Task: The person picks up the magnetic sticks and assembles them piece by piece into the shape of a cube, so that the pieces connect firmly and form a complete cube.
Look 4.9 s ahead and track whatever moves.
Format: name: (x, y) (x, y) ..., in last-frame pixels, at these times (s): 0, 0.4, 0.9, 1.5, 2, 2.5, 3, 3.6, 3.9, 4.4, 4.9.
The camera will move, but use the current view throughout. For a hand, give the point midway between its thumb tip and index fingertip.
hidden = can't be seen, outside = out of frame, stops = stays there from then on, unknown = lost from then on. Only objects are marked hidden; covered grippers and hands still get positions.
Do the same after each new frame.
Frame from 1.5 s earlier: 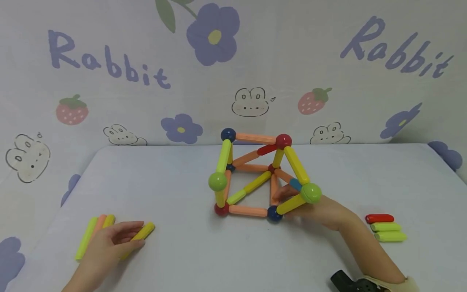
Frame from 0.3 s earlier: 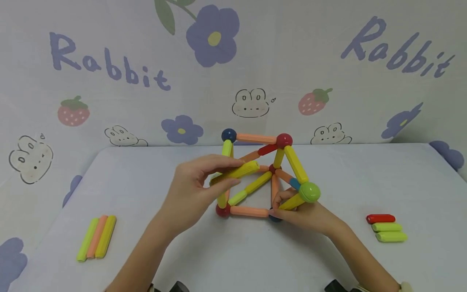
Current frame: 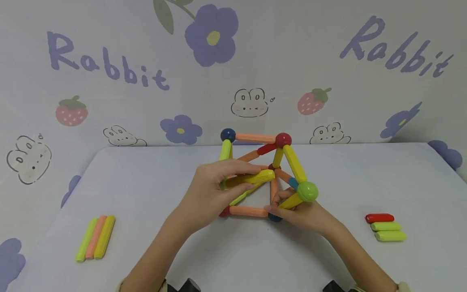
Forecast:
long yellow magnetic stick: (250, 180) (253, 183) (252, 183) (259, 181) (258, 184) (256, 178) (268, 179) stops
left hand: (259, 177) (254, 182) (236, 178) (239, 180) (241, 179) (234, 176) (245, 176) (232, 174) (187, 183) (107, 204) (110, 216)
right hand: (271, 206) (271, 205) (303, 195) (294, 183) (290, 181) (286, 175) (297, 174) (299, 174) (326, 176) (365, 196) (363, 207)

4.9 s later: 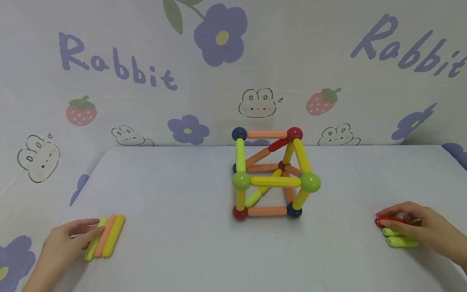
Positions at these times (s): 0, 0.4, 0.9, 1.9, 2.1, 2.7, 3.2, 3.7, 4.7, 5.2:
long lime magnetic stick: (95, 238) (96, 236) (158, 223) (249, 216) (254, 217) (249, 220) (218, 173) (224, 177) hidden hidden
short red magnetic stick: (390, 221) (389, 216) (364, 205) (299, 202) (297, 204) (286, 195) (230, 136) (219, 148) (235, 154) hidden
left hand: (117, 216) (120, 212) (185, 206) (267, 208) (269, 211) (264, 205) (226, 159) (227, 164) (240, 171) (241, 169)
right hand: (373, 211) (372, 206) (348, 198) (289, 199) (286, 202) (298, 184) (306, 174) stops

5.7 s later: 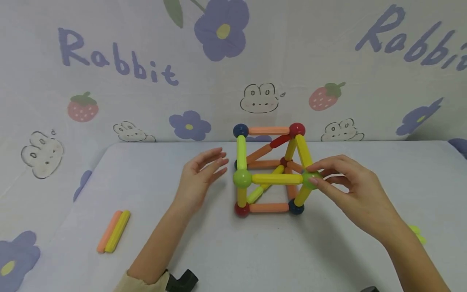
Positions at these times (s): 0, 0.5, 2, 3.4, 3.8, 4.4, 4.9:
long orange magnetic stick: (109, 231) hidden (135, 211) (258, 204) (257, 186) (251, 175) (255, 172)
short lime magnetic stick: (414, 230) (414, 230) (392, 214) (299, 198) (300, 182) (301, 168) (300, 153)
left hand: (227, 154) (167, 171) (160, 194) (275, 200) (275, 182) (268, 171) (266, 170)
right hand: (307, 173) (348, 178) (374, 204) (290, 196) (287, 182) (299, 162) (305, 150)

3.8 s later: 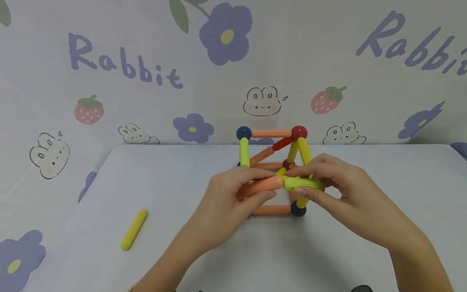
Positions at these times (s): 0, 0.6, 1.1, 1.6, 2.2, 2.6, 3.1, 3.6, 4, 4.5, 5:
long orange magnetic stick: (260, 187) (255, 176) (258, 173) (280, 157) (273, 160) (268, 159) (266, 160) stops
short lime magnetic stick: (302, 183) (303, 170) (302, 155) (322, 142) (307, 140) (293, 135) (290, 137) (289, 138) (286, 143) stops
left hand: (277, 183) (271, 173) (269, 171) (248, 157) (248, 154) (249, 156) (249, 156) (249, 155) (248, 156) (246, 157) (206, 170)
right hand: (290, 183) (301, 164) (307, 152) (323, 139) (308, 137) (301, 132) (298, 133) (296, 135) (294, 139) (298, 138) (339, 154)

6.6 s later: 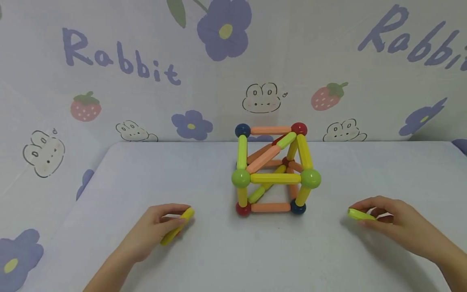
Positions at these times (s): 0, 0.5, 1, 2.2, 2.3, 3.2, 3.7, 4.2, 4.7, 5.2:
long yellow magnetic stick: (177, 226) (237, 227) (263, 220) (266, 218) (266, 217) (268, 212) (266, 207) (266, 205) (267, 202) (267, 197)
short lime magnetic stick: (363, 216) (330, 211) (306, 218) (292, 195) (292, 195) (294, 192) (293, 190) (292, 189) (295, 188) (296, 185)
left hand: (197, 208) (252, 214) (275, 211) (273, 209) (272, 208) (259, 220) (255, 219) (250, 205) stops
right hand: (347, 210) (318, 206) (296, 213) (310, 188) (311, 183) (301, 180) (298, 180) (298, 180) (301, 179) (302, 178)

